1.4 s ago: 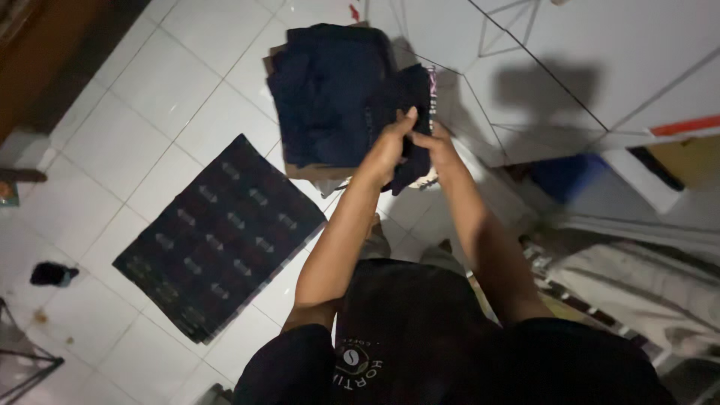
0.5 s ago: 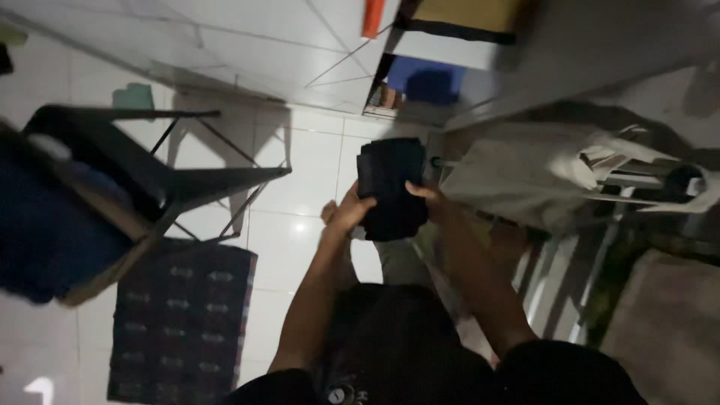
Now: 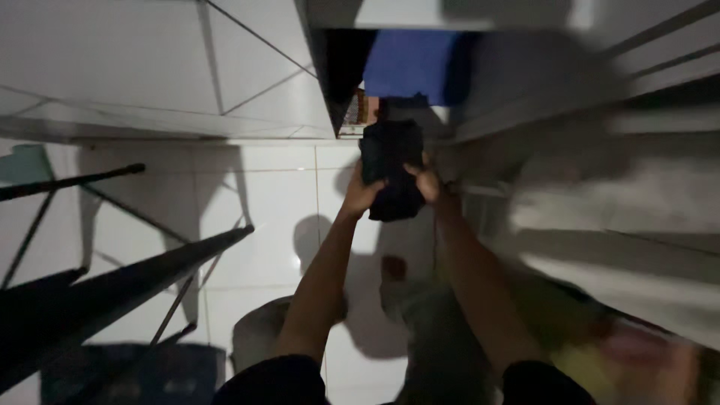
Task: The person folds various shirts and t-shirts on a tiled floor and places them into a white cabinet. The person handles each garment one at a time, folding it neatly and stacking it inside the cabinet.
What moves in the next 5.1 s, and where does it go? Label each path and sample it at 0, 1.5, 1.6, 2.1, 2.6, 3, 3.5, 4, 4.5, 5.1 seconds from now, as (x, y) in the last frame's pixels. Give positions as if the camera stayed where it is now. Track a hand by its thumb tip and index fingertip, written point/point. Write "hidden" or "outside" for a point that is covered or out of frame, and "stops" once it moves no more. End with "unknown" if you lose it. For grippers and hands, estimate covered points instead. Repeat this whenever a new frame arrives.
small bundle of folded black clothes: (393, 166) (356, 44) (356, 44) (360, 69) stops
left hand: (385, 181)/(371, 152) (375, 95)/(362, 75) (374, 96)/(359, 78) (367, 157)/(356, 127) outside/(31, 404) outside outside outside outside outside
right hand: (404, 161)/(404, 144) (365, 71)/(370, 57) (362, 71)/(367, 58) (364, 133)/(362, 115) outside/(11, 401) outside outside outside outside outside

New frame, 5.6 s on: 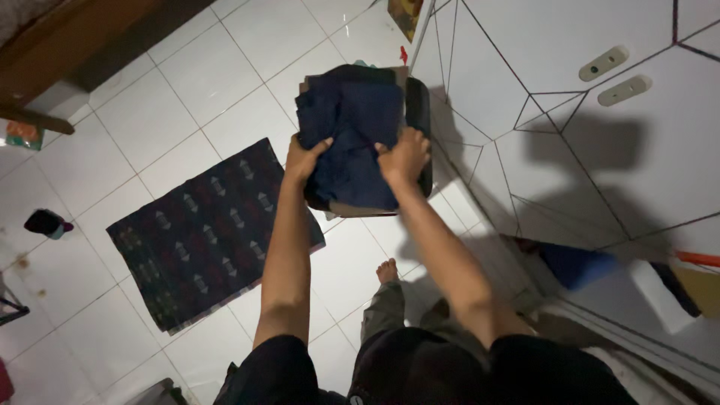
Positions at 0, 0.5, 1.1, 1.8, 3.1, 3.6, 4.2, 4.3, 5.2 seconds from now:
folded navy shorts: (353, 141) (352, 135) (487, 234) (569, 332) (591, 258) (581, 264) (590, 270) (584, 274) (584, 274)
stack of folded trousers, brown on top: (354, 208) (356, 208) (448, 243) (527, 272) (552, 257) (578, 233) (577, 239) hidden hidden
left hand: (330, 141)/(305, 132) (324, 140)/(308, 137) (455, 234)/(414, 199) (555, 325)/(533, 294) (588, 252)/(599, 226) (568, 269)/(581, 254) (559, 274)/(569, 262) (548, 278)/(558, 270) (409, 348)/(401, 331)
right hand: (379, 148)/(403, 134) (375, 144)/(380, 114) (506, 249)/(508, 228) (569, 344)/(582, 337) (597, 274)/(607, 277) (577, 274)/(592, 279) (561, 271)/(577, 276) (547, 275)/(565, 278) (443, 339)/(442, 324)

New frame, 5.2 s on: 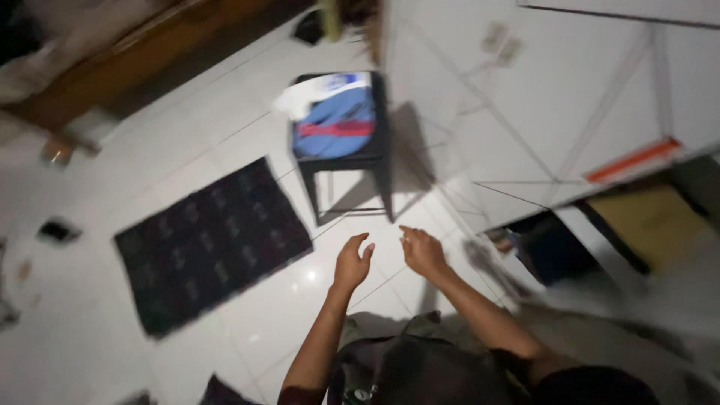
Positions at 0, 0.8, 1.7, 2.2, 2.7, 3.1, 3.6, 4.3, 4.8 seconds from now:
folded navy collared shirt: hidden hidden hidden (18, 25) (18, 25) (18, 25) (18, 25) (21, 24) outside
stack of folded patterned shirts: hidden hidden hidden hidden hidden hidden hidden (12, 22) outside
left hand: (372, 245)/(366, 235) (81, 302)/(77, 300) outside outside outside outside outside outside outside
right hand: (403, 240)/(401, 228) (106, 262)/(102, 257) outside outside outside outside outside outside/(3, 44) outside

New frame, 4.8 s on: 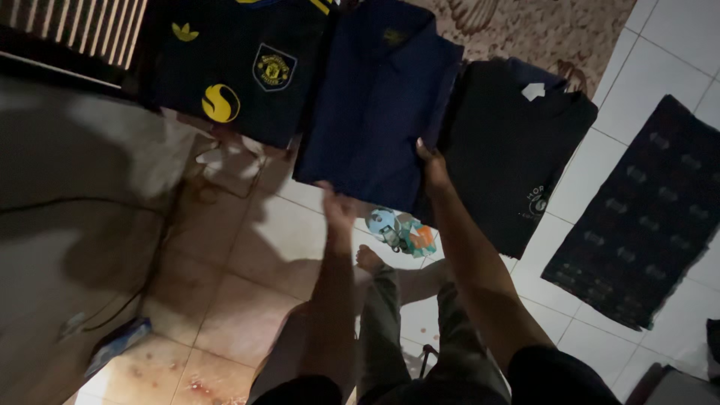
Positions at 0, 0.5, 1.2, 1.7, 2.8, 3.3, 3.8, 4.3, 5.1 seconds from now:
folded navy collared shirt: (377, 110) (376, 108) (380, 109) (434, 121) outside outside outside outside outside
stack of folded patterned shirts: (448, 107) (449, 98) (450, 92) (540, 97) outside outside outside outside outside
left hand: (345, 186)/(326, 172) (281, 147)/(295, 142) (347, 109)/(329, 99) (414, 135)/(397, 116) outside outside outside outside outside
right hand: (419, 139)/(416, 137) (425, 113)/(435, 126) (421, 123)/(434, 104) (501, 144)/(521, 116) outside outside outside outside outside

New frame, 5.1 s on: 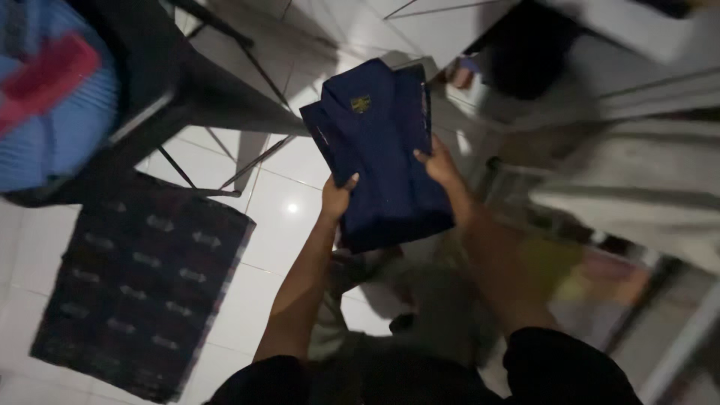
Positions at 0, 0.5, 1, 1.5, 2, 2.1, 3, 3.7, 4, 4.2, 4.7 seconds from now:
folded navy collared shirt: (380, 158) (366, 135) (364, 137) (366, 136) (362, 136) (360, 135) (362, 132) (375, 156) (382, 156) (377, 153) (370, 121)
stack of folded patterned shirts: (321, 141) (333, 133) (336, 126) (330, 119) (368, 128) stops
left hand: (357, 175)/(349, 167) (350, 151)/(337, 145) (334, 129)/(323, 130) (326, 111)/(319, 116) (336, 136)/(326, 133) (337, 139)/(327, 139) (342, 171)/(344, 176) (339, 159)/(349, 151) (350, 139)/(348, 139) (343, 132)/(341, 126) (321, 101)/(323, 92)
right hand: (414, 149)/(420, 128) (389, 123)/(393, 114) (390, 108)/(394, 114) (391, 93)/(394, 97) (372, 139)/(379, 121) (372, 139)/(379, 121) (377, 171)/(379, 166) (405, 196)/(391, 192) (411, 198)/(398, 196) (407, 192)/(390, 192) (435, 140)/(419, 136)

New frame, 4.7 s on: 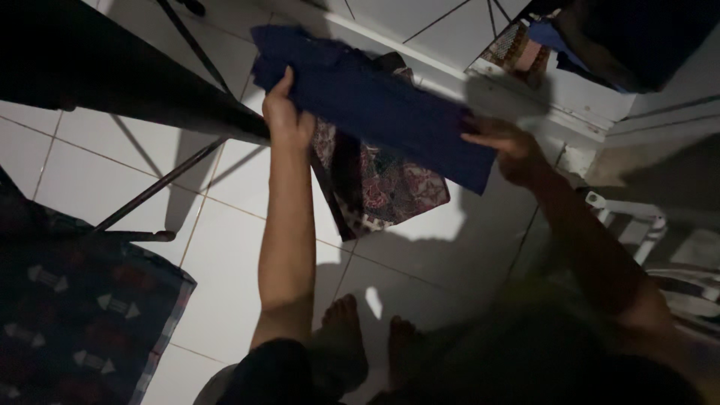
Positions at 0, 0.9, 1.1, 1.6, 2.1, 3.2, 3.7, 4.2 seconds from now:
folded navy collared shirt: (377, 110) (379, 148) (384, 147) (397, 161) (419, 163) outside hidden outside
left hand: (288, 70)/(293, 57) (319, 175)/(323, 165) (306, 186)/(325, 168) (334, 186)/(352, 174) (334, 158)/(346, 151) outside unknown
right hand: (495, 147)/(466, 140) (458, 156)/(447, 160) (452, 154)/(450, 159) (455, 158)/(471, 151) (491, 168)/(487, 162) outside unknown

